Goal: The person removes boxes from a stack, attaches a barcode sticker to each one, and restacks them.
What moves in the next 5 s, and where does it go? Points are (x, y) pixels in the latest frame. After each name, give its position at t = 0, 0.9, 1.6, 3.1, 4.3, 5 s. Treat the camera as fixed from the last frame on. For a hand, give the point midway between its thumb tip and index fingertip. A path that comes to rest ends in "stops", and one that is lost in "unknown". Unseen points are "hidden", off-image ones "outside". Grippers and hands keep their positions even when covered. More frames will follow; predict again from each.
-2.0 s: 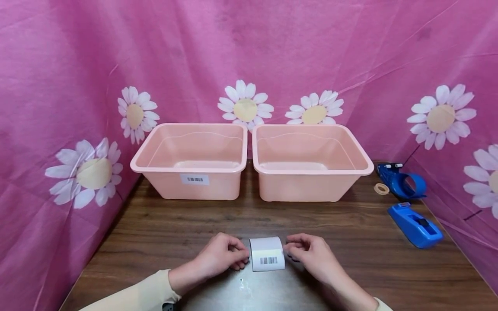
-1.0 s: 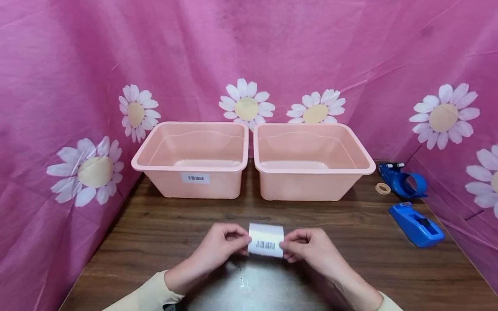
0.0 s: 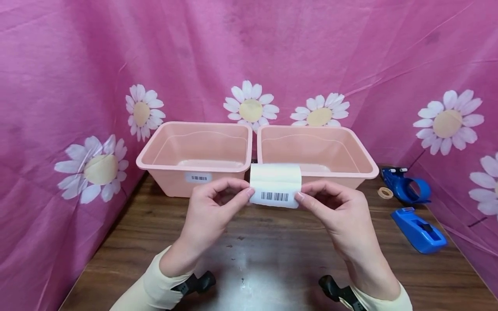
white sticker backing paper: (275, 184) (273, 177) (262, 186) (264, 185) (247, 185) (275, 260)
white barcode sticker: (275, 196) (276, 189) (265, 193) (268, 192) (285, 198) (323, 208)
left hand: (256, 193) (260, 187) (272, 204) (275, 207) (236, 198) (263, 263)
right hand: (302, 194) (286, 196) (277, 203) (279, 204) (311, 194) (354, 205)

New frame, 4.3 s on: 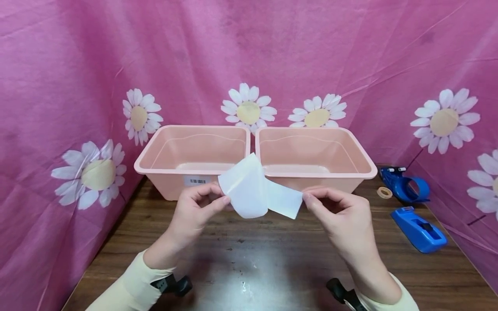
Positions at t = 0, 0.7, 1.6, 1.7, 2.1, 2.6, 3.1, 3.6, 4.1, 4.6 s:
white sticker backing paper: (246, 187) (275, 262) (276, 266) stops
white barcode sticker: (283, 200) (322, 209) (301, 202) (290, 202) (286, 196) (288, 190) (286, 187) (286, 191) (289, 191) (310, 192)
left hand: (234, 201) (263, 265) (279, 228) (288, 218) (294, 206) (289, 203) (278, 195) (274, 190) (279, 190) (295, 197)
right hand: (309, 196) (353, 205) (327, 200) (318, 198) (299, 199) (295, 199) (308, 185) (309, 190) (310, 192) (331, 199)

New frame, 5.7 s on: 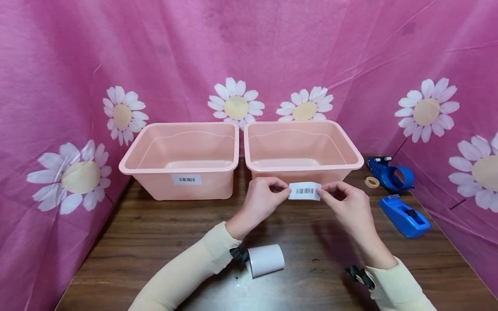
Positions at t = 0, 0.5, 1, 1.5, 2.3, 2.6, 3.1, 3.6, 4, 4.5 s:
white barcode sticker: (304, 191) (305, 184) (305, 179) (303, 178) stops
left hand: (296, 191) (300, 187) (300, 186) (300, 186) (299, 187) (302, 191) (310, 189) (304, 188) (301, 186) (305, 187)
right hand: (326, 190) (325, 183) (325, 179) (325, 178) (324, 177) (325, 178) (313, 183) (321, 181) (320, 180) (314, 180)

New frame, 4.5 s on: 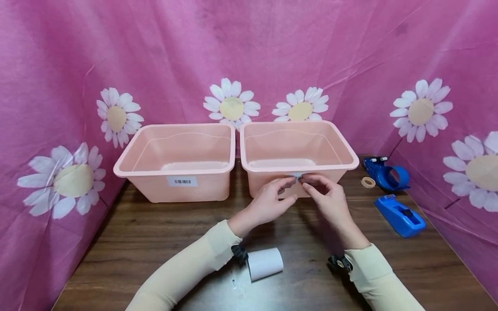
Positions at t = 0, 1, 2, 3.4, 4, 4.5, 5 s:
white barcode sticker: (297, 176) (297, 178) (297, 178) (298, 178) (296, 178) (300, 161) (288, 128)
pink plastic box: (296, 158) (296, 158) (296, 158) (295, 159) (292, 160) (298, 143) (284, 112)
left hand: (302, 188) (180, 178) (127, 165) stops
right hand: (310, 181) (363, 173) (361, 158) (353, 150) (351, 150) (365, 131) (363, 96)

